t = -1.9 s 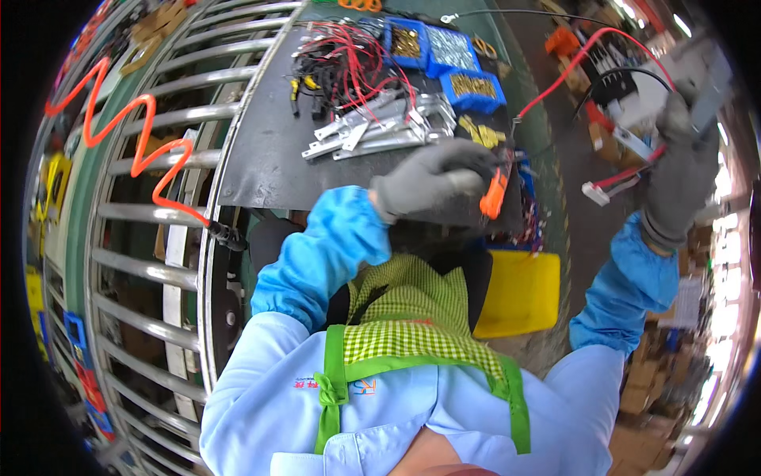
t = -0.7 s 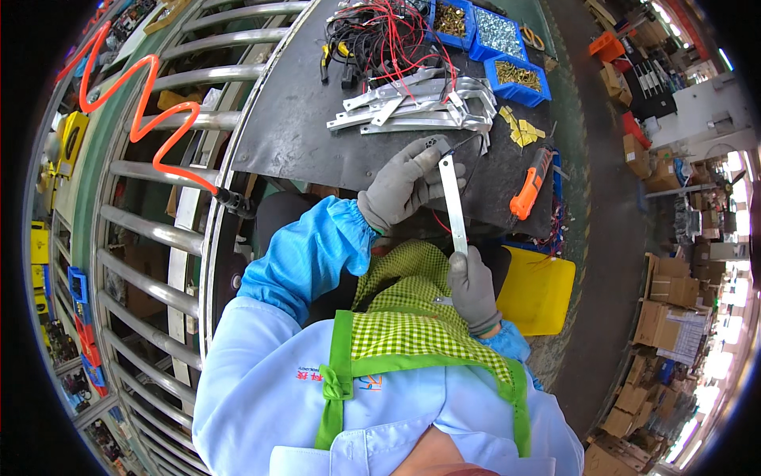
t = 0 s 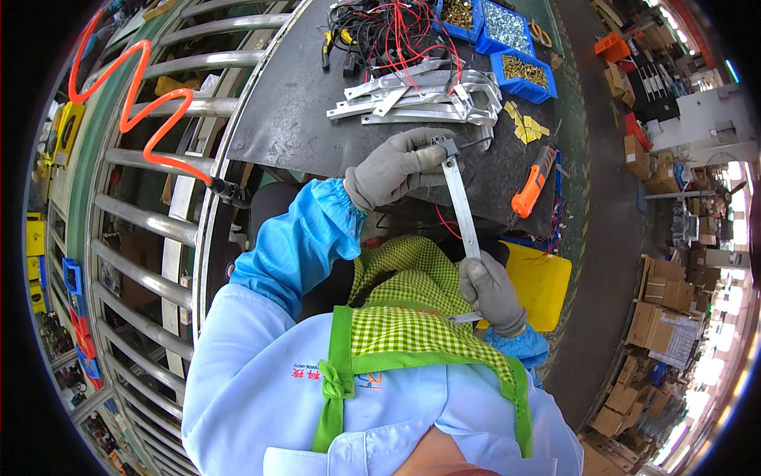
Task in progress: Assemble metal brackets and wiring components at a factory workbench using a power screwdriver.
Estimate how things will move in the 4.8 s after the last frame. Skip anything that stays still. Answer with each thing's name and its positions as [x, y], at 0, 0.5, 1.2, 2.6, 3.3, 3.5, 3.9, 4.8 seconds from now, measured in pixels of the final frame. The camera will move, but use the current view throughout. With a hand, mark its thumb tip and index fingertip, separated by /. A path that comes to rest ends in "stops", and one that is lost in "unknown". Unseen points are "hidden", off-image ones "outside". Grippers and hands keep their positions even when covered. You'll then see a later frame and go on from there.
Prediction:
bent silver metal bracket: [468, 232] [460, 239] [452, 254] [451, 249] [461, 203] [465, 183] [463, 169] [443, 132]
black switch with red and black wires: [446, 146] [442, 164] [444, 175] [420, 167] [462, 200] [466, 192] [463, 169] [443, 133]
left hand: [440, 148]/[453, 142] [444, 141]/[460, 149] [440, 159]/[457, 167] [404, 139]/[430, 152] [458, 183]/[476, 183] [477, 209]/[484, 183] [466, 173]/[468, 162] [445, 133]/[452, 133]
right hand: [471, 262]/[464, 277] [462, 273]/[454, 283] [458, 284]/[452, 297] [463, 285]/[463, 278] [475, 231]/[462, 240] [473, 212]/[461, 214] [459, 205]/[453, 204] [523, 103]/[525, 99]

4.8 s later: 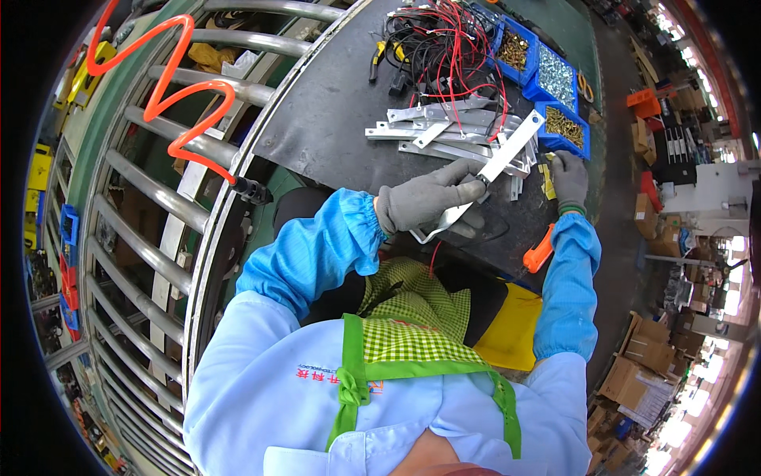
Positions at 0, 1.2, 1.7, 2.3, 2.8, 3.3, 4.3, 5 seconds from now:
bent silver metal bracket: [480, 182] [481, 198] [487, 224] [491, 231] [481, 204] [484, 200] [478, 192] [487, 208]
black switch with red and black wires: [480, 183] [472, 204] [470, 224] [476, 227] [476, 206] [478, 203] [467, 198] [481, 214]
small yellow shim: [547, 173] [488, 199] [486, 224] [487, 231] hidden hidden hidden hidden
small brass screw: hidden hidden hidden hidden hidden hidden [475, 200] [488, 216]
left hand: [484, 186]/[487, 183] [476, 218]/[484, 195] [476, 239]/[487, 221] [484, 240]/[491, 227] [476, 216]/[485, 203] [481, 211]/[487, 198] [475, 216]/[477, 181] [486, 230]/[493, 206]
right hand: [555, 157]/[558, 152] [498, 203]/[501, 193] [496, 233]/[493, 215] [498, 242]/[495, 225] [582, 136]/[586, 124] [565, 122]/[567, 122] [469, 217]/[487, 208] [518, 232]/[526, 198]

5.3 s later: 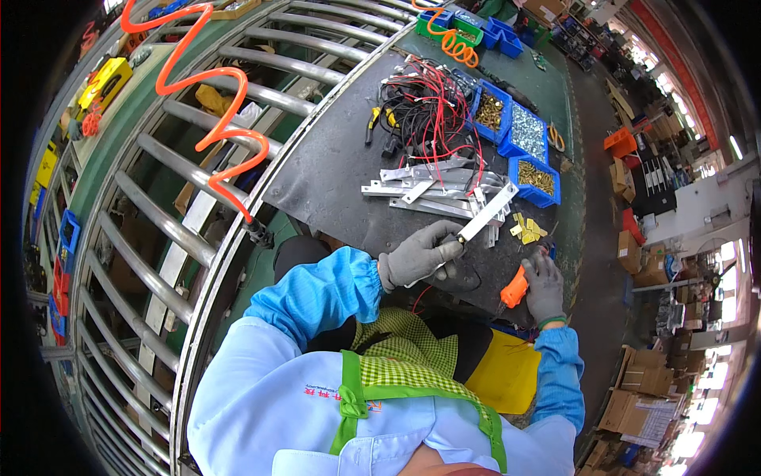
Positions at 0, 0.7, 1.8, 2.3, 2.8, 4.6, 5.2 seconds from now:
bent silver metal bracket: [461, 238] [462, 230] [455, 236] [458, 255] [462, 243] stops
black switch with red and black wires: [457, 242] [456, 236] [450, 241] [450, 260] hidden [448, 244] [448, 244]
orange power screwdriver: [523, 280] [590, 321] [523, 320] [521, 313] [516, 289] [524, 281] [524, 281]
bent silver metal bracket: hidden hidden hidden hidden hidden [490, 144] [499, 102]
small brass screw: [461, 240] [461, 235] [458, 242] [458, 260] hidden hidden hidden
left hand: [459, 248]/[464, 238] [461, 242]/[461, 231] [459, 250]/[456, 241] [459, 265]/[459, 256] [452, 259]/[459, 237] [456, 201]/[448, 190] [450, 188]/[442, 159]
right hand: [532, 282]/[528, 263] [600, 348]/[643, 292] [503, 369]/[568, 300] [503, 354]/[529, 280] [514, 292]/[510, 271] [485, 150]/[488, 142] [491, 114]/[500, 115]

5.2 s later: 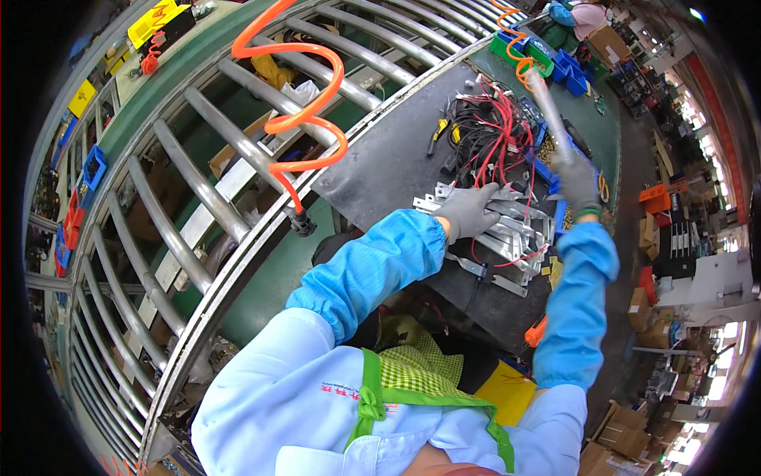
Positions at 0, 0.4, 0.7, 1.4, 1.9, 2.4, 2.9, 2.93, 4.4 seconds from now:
bent silver metal bracket: [561, 143] [672, 169] [692, 237] [574, 357] [494, 317] [493, 312] [504, 310] [505, 309] [502, 272]
black switch with red and black wires: [529, 232] [609, 224] [607, 222] [494, 232] [509, 241] [508, 242] [517, 294] [517, 293] [497, 275]
left hand: [498, 217]/[495, 187] [514, 201]/[510, 177] [558, 255]/[564, 181] [510, 220]/[511, 230] [496, 222]/[520, 238] [493, 228]/[520, 235] [519, 287]/[524, 277] [519, 289]/[524, 279] [498, 287]/[511, 263]
right hand: [553, 154]/[559, 155] [659, 178]/[661, 176] [669, 253]/[670, 239] [568, 375]/[558, 362] [489, 346]/[481, 337] [484, 344]/[478, 337] [490, 340]/[485, 342] [491, 338]/[486, 340] [533, 285]/[540, 273]

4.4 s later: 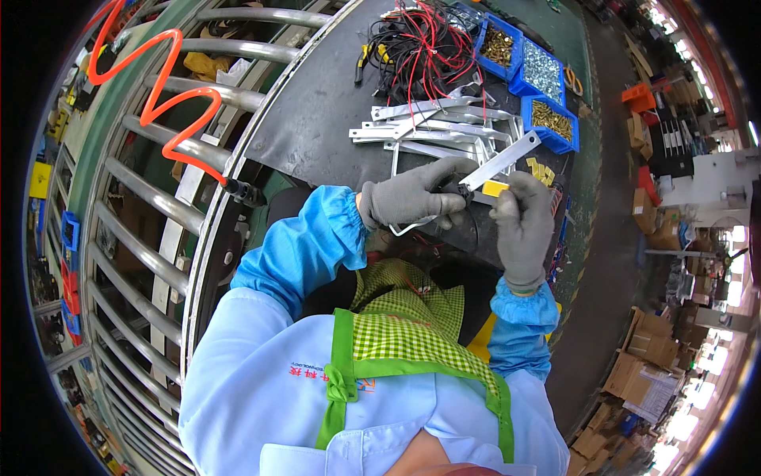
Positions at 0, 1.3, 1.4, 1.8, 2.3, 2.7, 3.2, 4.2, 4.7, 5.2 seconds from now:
orange power screwdriver: [555, 205] [555, 205] [555, 205] [555, 205] [555, 205] [555, 205] [555, 205] [555, 205] [535, 227] [639, 313]
bent silver metal bracket: [467, 186] [468, 206] [469, 207] [462, 184] [462, 166] [460, 156] [461, 160] [475, 181] [468, 174] [468, 173]
black switch with red and black wires: [463, 190] [454, 205] [454, 206] [458, 188] [458, 174] [455, 163] [453, 170] [465, 189] [459, 177] [460, 177]
small yellow shim: [495, 188] [466, 206] [467, 206] hidden hidden hidden hidden hidden hidden hidden
small brass screw: hidden hidden hidden hidden hidden hidden [467, 180] [473, 194] [466, 176] [466, 177]
left hand: [465, 204]/[478, 174] [459, 222]/[471, 205] [461, 219]/[471, 204] [464, 196]/[469, 188] [463, 180]/[467, 174] [458, 173]/[462, 163] [461, 183]/[463, 158] [469, 212]/[474, 173] [465, 183]/[468, 176] [468, 186]/[468, 175]
right hand: [507, 193]/[513, 178] [479, 213]/[473, 195] [480, 213]/[473, 194] [538, 169]/[543, 140] [558, 121]/[557, 118] [580, 115]/[582, 106] [470, 189]/[488, 174] [482, 204]/[491, 169] [542, 216]/[535, 205] [621, 316]/[673, 270]

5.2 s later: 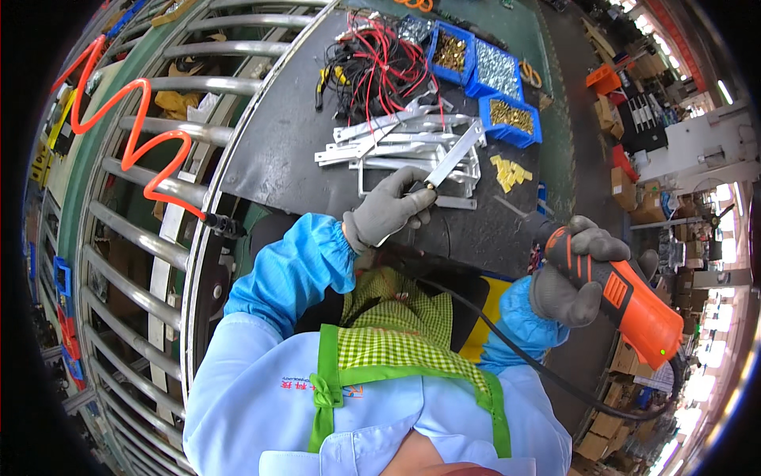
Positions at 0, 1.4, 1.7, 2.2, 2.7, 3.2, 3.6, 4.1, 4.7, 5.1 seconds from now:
orange power screwdriver: [612, 289] [528, 299] [573, 368] [504, 237] [496, 237] [496, 237] [496, 237] [496, 237] hidden hidden
bent silver metal bracket: [430, 182] [429, 213] [441, 233] [436, 219] stops
black switch with red and black wires: [424, 187] [425, 219] [437, 236] hidden hidden hidden hidden [425, 216] stops
bent silver metal bracket: hidden hidden hidden hidden [440, 129] [507, 97] [442, 67] [510, 52] [504, 117] [460, 104]
black switch with red and black wires: hidden hidden hidden hidden hidden hidden hidden [461, 93] [466, 101] [442, 283]
small brass screw: [430, 186] [438, 218] hidden hidden hidden hidden hidden hidden hidden hidden
left hand: [433, 194]/[433, 184] [439, 226]/[438, 211] [445, 248]/[447, 223] [429, 230]/[438, 201] [432, 233]/[437, 199] unknown
right hand: [595, 295]/[644, 241] [491, 338]/[511, 242] [551, 387]/[559, 346] [510, 225]/[495, 215] [448, 144]/[439, 130] [529, 109]/[526, 98] [426, 86]/[421, 75] [488, 57]/[474, 75] [485, 127]/[466, 123] [454, 109]/[436, 112]

